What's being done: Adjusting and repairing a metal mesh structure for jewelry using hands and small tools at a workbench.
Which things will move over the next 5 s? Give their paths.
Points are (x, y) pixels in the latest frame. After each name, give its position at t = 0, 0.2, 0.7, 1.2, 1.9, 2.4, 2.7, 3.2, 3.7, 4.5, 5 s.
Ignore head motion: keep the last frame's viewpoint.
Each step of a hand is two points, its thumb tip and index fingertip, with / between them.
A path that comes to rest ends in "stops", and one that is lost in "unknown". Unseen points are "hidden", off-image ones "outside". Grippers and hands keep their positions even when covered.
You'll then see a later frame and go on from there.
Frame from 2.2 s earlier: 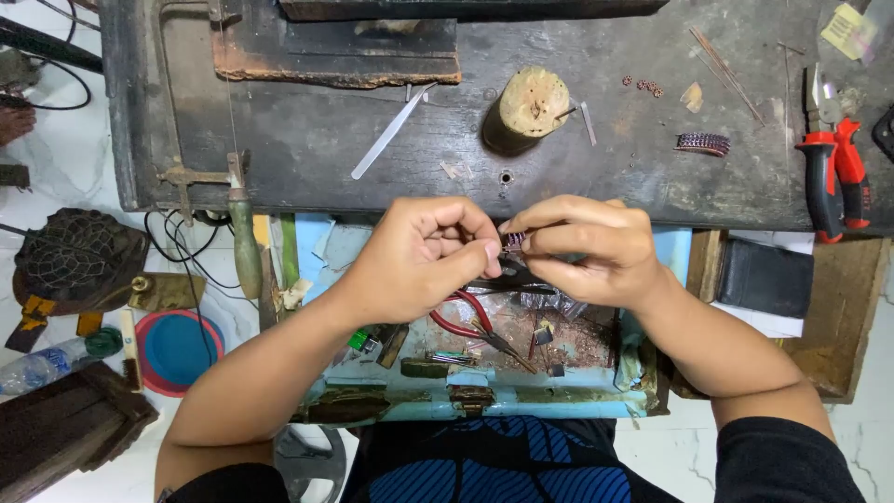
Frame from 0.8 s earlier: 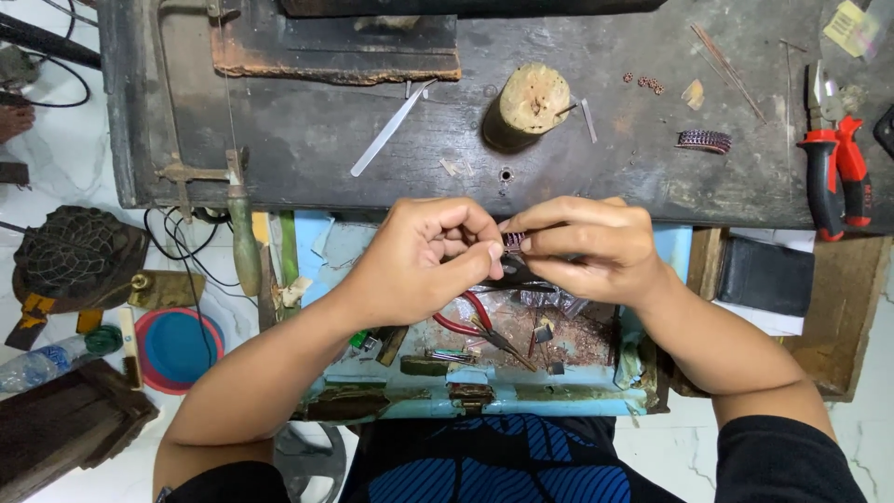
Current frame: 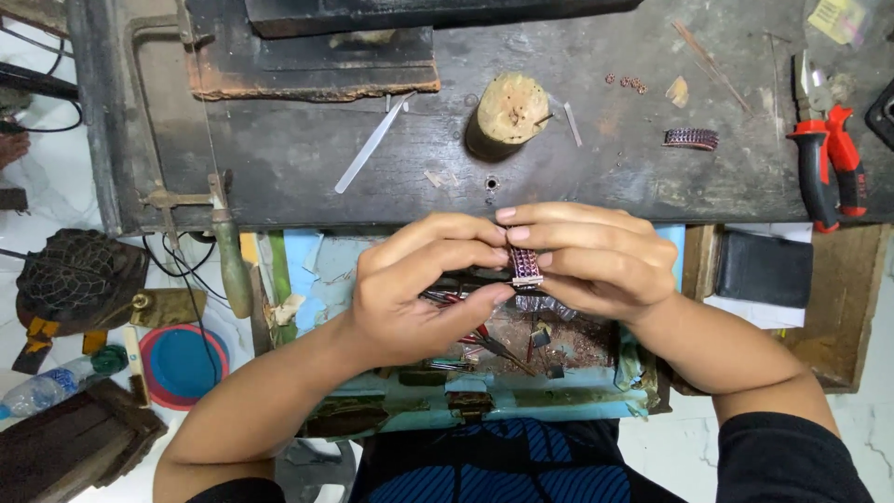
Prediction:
curved copper mesh bracelet piece: (524, 260) (524, 255) (518, 248) (521, 252) (520, 246) (516, 261) (511, 242) (546, 191) (541, 206) (543, 216) (540, 213)
left hand: (510, 283)/(503, 257) (507, 278)/(504, 262) (499, 277)/(498, 266) (501, 287)/(506, 271) (499, 281)/(509, 266) (506, 259)/(527, 241) (521, 255)/(502, 229) (566, 217)/(527, 195) (546, 225)/(522, 213) (549, 229)/(526, 229) (540, 226)/(522, 230)
right hand: (526, 272)/(534, 268) (526, 269)/(534, 264) (519, 277)/(535, 260) (517, 282)/(539, 265) (513, 273)/(536, 260) (532, 283)/(544, 233) (562, 253)/(577, 191) (567, 194)/(589, 158) (555, 209)/(569, 198) (562, 213)/(567, 210) (558, 206)/(565, 208)

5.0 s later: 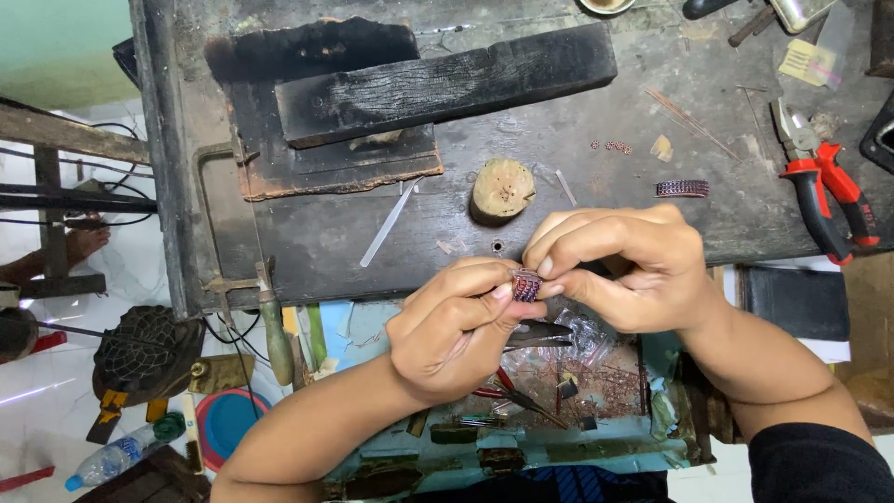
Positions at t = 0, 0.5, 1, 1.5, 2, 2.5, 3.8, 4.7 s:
left hand: (528, 294)/(513, 300) (534, 296)/(515, 301) (541, 307)/(516, 306) (536, 303)/(515, 302) (535, 313)/(506, 302) (512, 284)/(503, 269) (528, 314)/(487, 303) (532, 320)/(484, 308)
right hand: (538, 280)/(544, 280) (537, 284)/(543, 284) (540, 290)/(548, 263) (540, 294)/(547, 267) (540, 296)/(554, 271) (536, 303)/(559, 257) (543, 301)/(572, 241) (542, 301)/(566, 246)

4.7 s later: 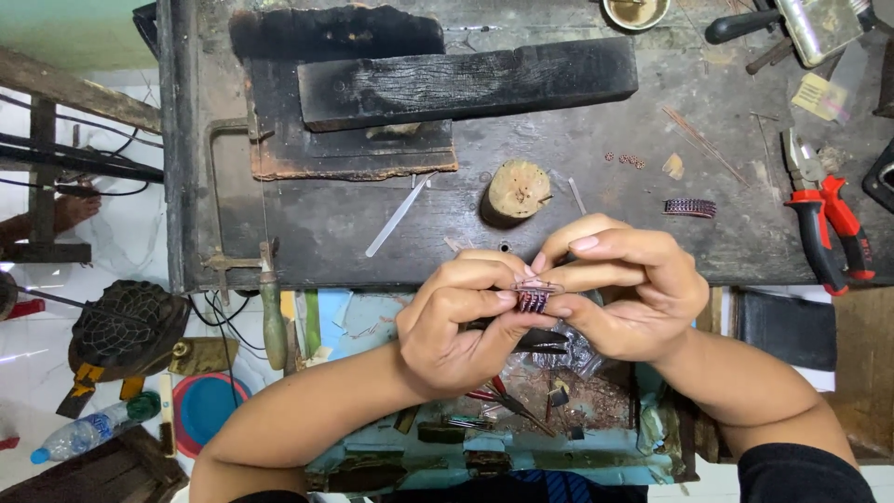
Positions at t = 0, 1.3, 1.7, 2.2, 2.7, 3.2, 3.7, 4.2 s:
curved copper mesh bracelet piece: (531, 299) (534, 297) (536, 287) (523, 245) (522, 245) (523, 251) (527, 255) (533, 288)
left hand: (545, 320)/(499, 304) (547, 318)/(502, 302) (542, 305)/(507, 290) (499, 252)/(510, 233) (499, 253)/(510, 231) (508, 265)/(509, 237) (519, 270)/(510, 248) (555, 319)/(507, 289)
right hand: (555, 303)/(585, 249) (557, 302)/(570, 259) (553, 295)/(564, 261) (559, 252)/(559, 240) (544, 252)/(553, 235) (545, 258)/(554, 240) (561, 252)/(555, 243) (554, 292)/(567, 252)

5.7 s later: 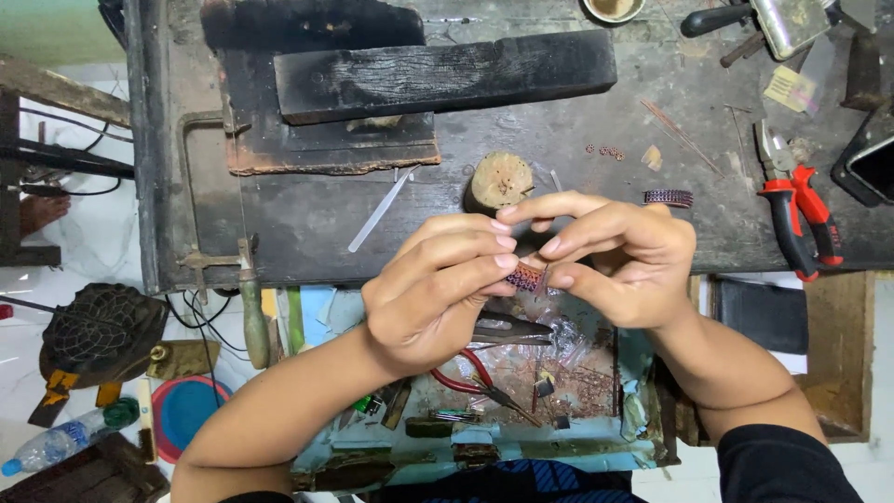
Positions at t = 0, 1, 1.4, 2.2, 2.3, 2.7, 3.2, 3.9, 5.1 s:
curved copper mesh bracelet piece: (524, 278) (522, 278) (524, 273) (514, 287) (515, 286) (520, 282) (529, 254) (524, 234) (504, 208)
left hand: (510, 270)/(507, 262) (501, 263)/(507, 261) (513, 269)/(509, 260) (537, 318)/(483, 315) (537, 318)/(485, 313) (539, 316)/(492, 303) (541, 298)/(501, 260) (512, 250)/(503, 236) (492, 227)/(482, 216)
right hand: (551, 274)/(550, 249) (546, 273)/(564, 269) (546, 266)/(569, 258) (536, 292)/(573, 248) (538, 293)/(572, 244) (549, 288)/(573, 242) (553, 253)/(594, 217) (549, 237)/(580, 201) (516, 227)/(552, 174)

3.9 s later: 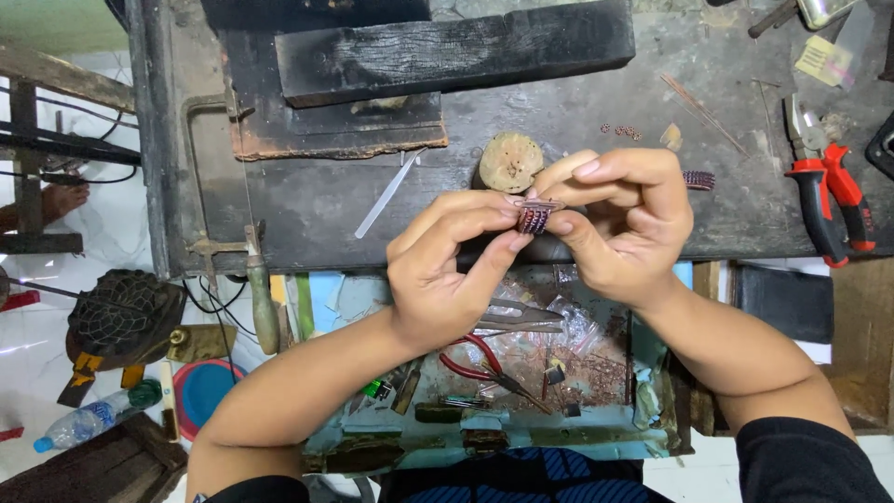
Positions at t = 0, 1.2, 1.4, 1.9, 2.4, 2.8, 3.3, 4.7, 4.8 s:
curved copper mesh bracelet piece: (532, 218) (512, 192) (511, 193) (516, 207) (516, 214) (516, 210) (517, 211) (527, 225) (523, 236)
left hand: (520, 235)/(510, 221) (498, 211)/(488, 200) (498, 213)/(488, 202) (498, 223)/(491, 209) (502, 234)/(495, 217) (501, 228)/(491, 214) (502, 230)/(495, 216) (483, 221)/(507, 195) (489, 230)/(516, 201)
right hand: (559, 221)/(592, 183) (525, 211)/(563, 155) (524, 210)/(562, 158) (525, 221)/(562, 175) (530, 230)/(569, 184) (527, 228)/(566, 182) (528, 228)/(565, 187) (515, 224)/(527, 190) (525, 236)/(534, 207)

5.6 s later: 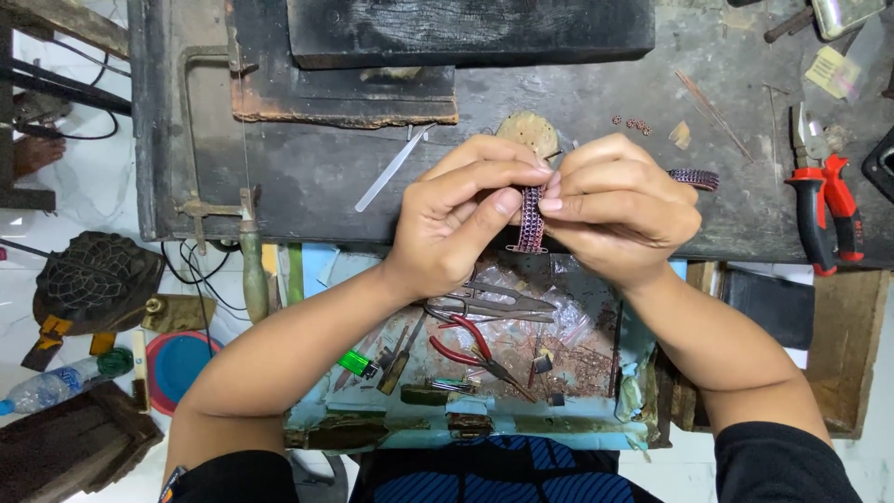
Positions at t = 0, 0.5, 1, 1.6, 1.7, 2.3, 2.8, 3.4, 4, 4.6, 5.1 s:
curved copper mesh bracelet piece: (531, 219) (564, 222) (545, 250) (550, 256) (551, 256) (547, 227) (552, 217) (554, 231) (549, 215) stops
left hand: (512, 195)/(542, 178) (538, 245)/(525, 218) (534, 269)/(520, 251) (527, 258)/(520, 246) (531, 259)/(521, 246) (534, 244)/(516, 233) (527, 245)/(527, 215) (528, 249)/(545, 228) (526, 240)/(545, 223) (523, 238)/(541, 221) (523, 226)/(542, 207)
right hand: (532, 210)/(548, 205) (548, 241)/(557, 178) (559, 270)/(549, 248) (557, 266)/(550, 251) (554, 265)/(550, 251) (556, 241)/(550, 228) (558, 246)/(565, 221) (571, 255)/(580, 228) (568, 245)/(575, 205) (568, 246)/(575, 207) (563, 226)/(576, 178)

